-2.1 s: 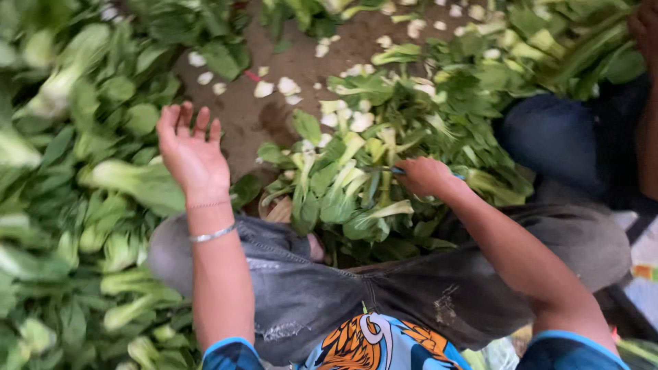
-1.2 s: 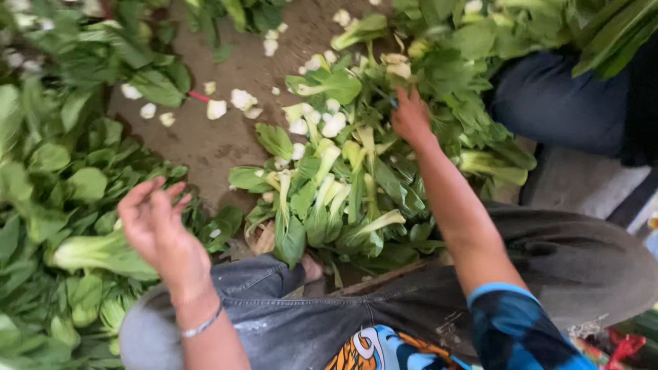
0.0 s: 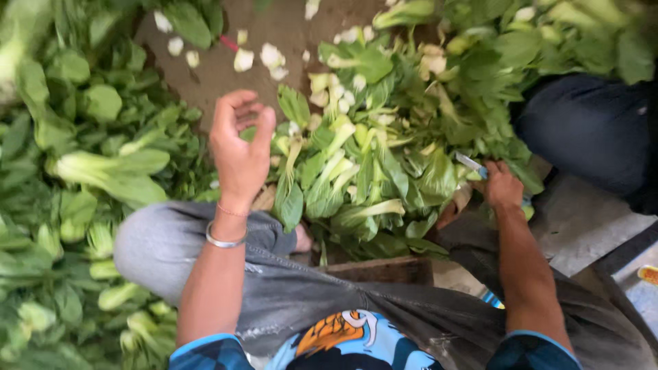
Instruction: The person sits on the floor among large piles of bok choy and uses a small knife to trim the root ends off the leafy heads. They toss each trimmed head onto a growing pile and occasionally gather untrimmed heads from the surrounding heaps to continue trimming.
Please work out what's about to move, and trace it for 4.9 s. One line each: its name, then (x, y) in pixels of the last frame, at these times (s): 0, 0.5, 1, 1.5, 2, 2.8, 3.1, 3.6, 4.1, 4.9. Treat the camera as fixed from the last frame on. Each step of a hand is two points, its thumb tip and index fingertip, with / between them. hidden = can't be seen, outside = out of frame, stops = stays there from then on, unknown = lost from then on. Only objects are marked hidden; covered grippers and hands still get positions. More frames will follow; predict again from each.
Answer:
small knife with blue handle: (481, 171) (478, 185) (386, 211) (368, 225) (368, 233) (408, 197) (442, 205) (413, 194) (367, 225) (413, 189)
medium bok choy head: (440, 177) (449, 181) (342, 177) (340, 180) (347, 200) (352, 227) (349, 203) (339, 196) (346, 205) (369, 170)
left hand: (269, 114)/(252, 98) (391, 223)/(379, 158) (357, 207)/(328, 154) (352, 212)/(326, 163) (351, 225)/(340, 186) (353, 257)/(353, 212) (359, 250)/(343, 180) (351, 226)/(329, 178) (346, 231)/(338, 193) (386, 181)/(382, 155)
right hand: (470, 181)/(484, 157) (436, 205)/(475, 173) (386, 227)/(405, 206) (365, 240)/(380, 226) (367, 250)/(380, 238) (409, 219)/(417, 204) (405, 220)/(426, 184) (389, 215)/(422, 169) (360, 236)/(387, 226) (470, 126)/(439, 137)

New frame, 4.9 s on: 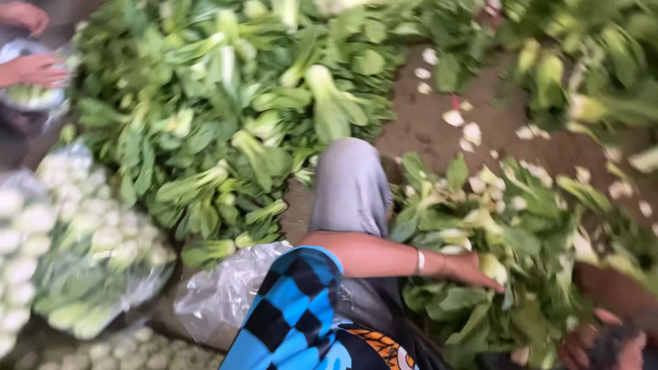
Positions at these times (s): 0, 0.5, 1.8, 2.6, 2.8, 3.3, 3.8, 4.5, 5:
small knife with blue handle: (553, 314) (563, 318) (551, 182) (539, 218) (533, 238) (525, 248) (510, 257) (544, 297) (488, 224)
medium bok choy head: (491, 269) (328, 83) hidden hidden hidden hidden hidden hidden hidden
small slender bok choy head: hidden hidden hidden (492, 191) (493, 201) (488, 216) (482, 236) (454, 166) hidden
left hand: (509, 289)/(504, 269) (343, 90)/(365, 71) (412, 155)/(410, 150) (505, 218)/(511, 186) (496, 230)/(510, 194) (490, 248)/(507, 210) (476, 235)/(496, 225) (459, 151)/(464, 161) (345, 98)/(340, 84)
right hand: (617, 314)/(581, 299) (572, 303)/(565, 287) (559, 191)/(563, 175) (535, 223)/(544, 208) (524, 245)/(540, 230) (516, 256)/(535, 244) (505, 264)/(514, 248) (548, 236)/(530, 232) (479, 225)/(483, 220)

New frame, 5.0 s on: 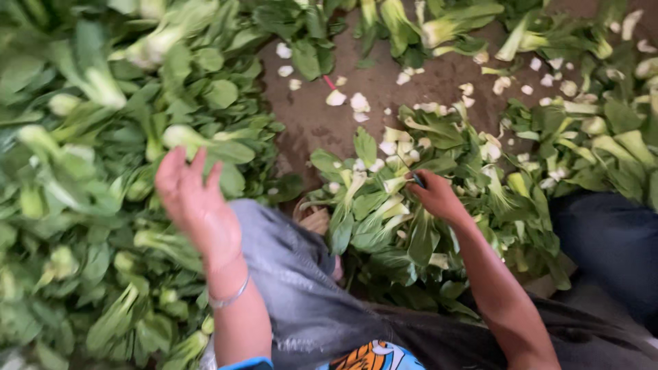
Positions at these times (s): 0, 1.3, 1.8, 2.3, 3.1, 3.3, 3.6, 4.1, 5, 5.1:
small knife with blue handle: (414, 179) (468, 129) (450, 224) (437, 257) (427, 234) (422, 231) (420, 249) (431, 246) (480, 252) (478, 260)
large bok choy head with thick white base: (452, 26) (438, 80) (413, 227) (415, 237) (401, 223) (404, 225) (400, 235) (406, 237) (426, 262) (427, 260)
left hand: (188, 168)/(178, 152) (344, 204)/(318, 161) (420, 245)/(399, 190) (418, 253)/(405, 194) (413, 241)/(391, 186) (411, 245)/(393, 189) (401, 247)/(387, 197) (406, 253)/(398, 200) (410, 284)/(420, 220) (407, 282)/(414, 215)
right hand: (407, 185)/(409, 177) (478, 74)/(444, 101) (449, 232)/(467, 210) (439, 275)/(453, 253) (431, 252)/(450, 228) (425, 249)/(443, 228) (426, 266)/(442, 246) (449, 253)/(460, 236) (439, 270)/(448, 232) (439, 283)/(451, 232)

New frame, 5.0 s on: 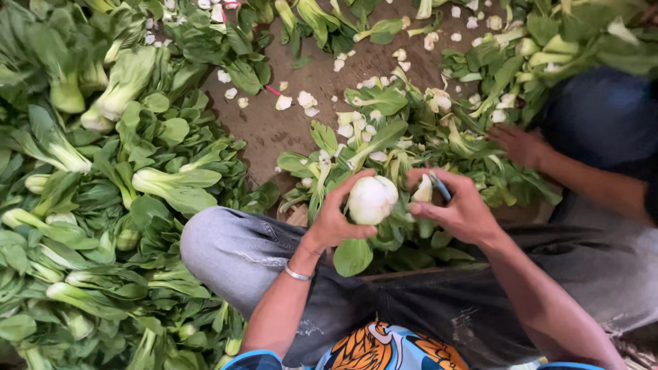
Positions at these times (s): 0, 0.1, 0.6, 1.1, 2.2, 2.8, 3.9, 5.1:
small knife with blue handle: (438, 185) (431, 190) (439, 161) (403, 201) (415, 175) (448, 165) (553, 190) (535, 216)
large bok choy head with thick white base: (371, 200) (372, 200) (356, 205) (365, 213) (366, 210) (369, 216) hidden hidden
long outer bok choy leaf: hidden hidden hidden hidden (445, 243) (514, 189) hidden hidden
left hand: (377, 232)/(373, 173) (373, 231)/(368, 171) (339, 190)/(358, 163) (342, 177)/(374, 171) (345, 178)/(379, 182) (351, 183)/(392, 189) (464, 296)/(452, 282) (450, 324)/(429, 304)
right hand: (406, 214)/(406, 178) (402, 222)/(401, 174) (413, 194)/(436, 154) (384, 223)/(389, 200) (405, 197)/(399, 197) (444, 175)/(445, 191) (527, 187)/(522, 185) (511, 229)/(502, 214)

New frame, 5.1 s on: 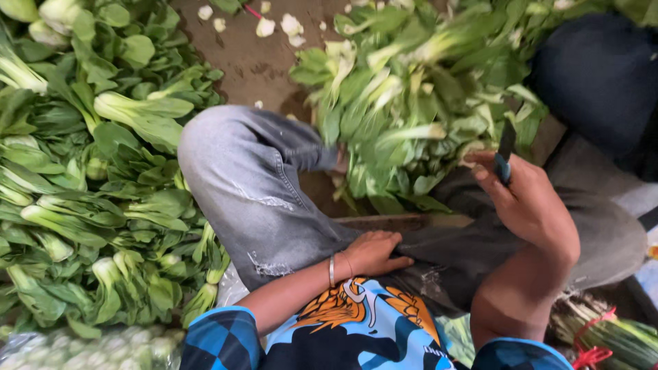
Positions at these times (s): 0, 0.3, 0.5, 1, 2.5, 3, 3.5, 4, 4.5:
small knife with blue handle: (504, 159) (474, 167) (463, 158) (435, 153) hidden outside (583, 84) (604, 84) (533, 92)
left hand: (411, 264)/(395, 246) (407, 263)/(392, 245) (405, 258)/(391, 241) (398, 253)/(386, 231) (406, 278)/(410, 245) (392, 263)/(399, 222) (371, 250)/(364, 217) (379, 252)/(376, 222) (359, 246)/(362, 218)
right hand: (477, 172)/(472, 157) (453, 179)/(452, 162) (444, 171)/(444, 158) (426, 166)/(440, 165) (610, 238)/(611, 218) (617, 130)/(593, 128) (558, 95)/(526, 109) (570, 107)/(536, 119) (515, 110)/(483, 122)

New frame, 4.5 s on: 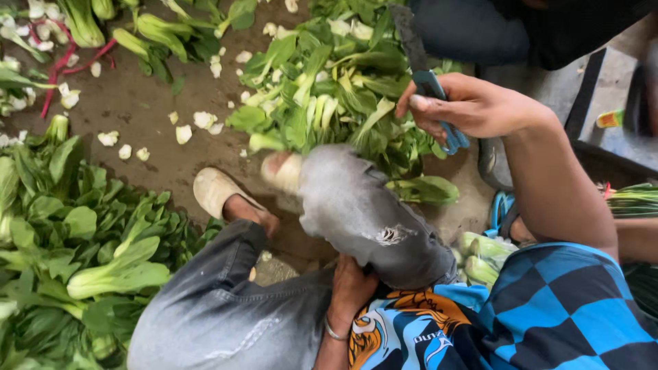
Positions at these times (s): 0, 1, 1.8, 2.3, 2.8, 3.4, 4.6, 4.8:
small knife with blue handle: (425, 82) (506, 100) (542, 93) (468, 106) (495, 104) (467, 62) (425, 109) (403, 104)
left hand: (374, 268)/(362, 242) (373, 260)/(354, 240) (371, 253)/(342, 227) (265, 281)/(225, 287) (267, 277)/(246, 279) (250, 287)/(230, 291) (229, 269)/(198, 264) (230, 237)/(210, 236)
right hand: (420, 104)/(403, 122) (506, 74)/(472, 86) (538, 71)/(511, 86) (454, 130)/(433, 133) (485, 113)/(470, 127) (460, 71)/(441, 95) (412, 110)/(413, 105) (384, 98)/(385, 98)

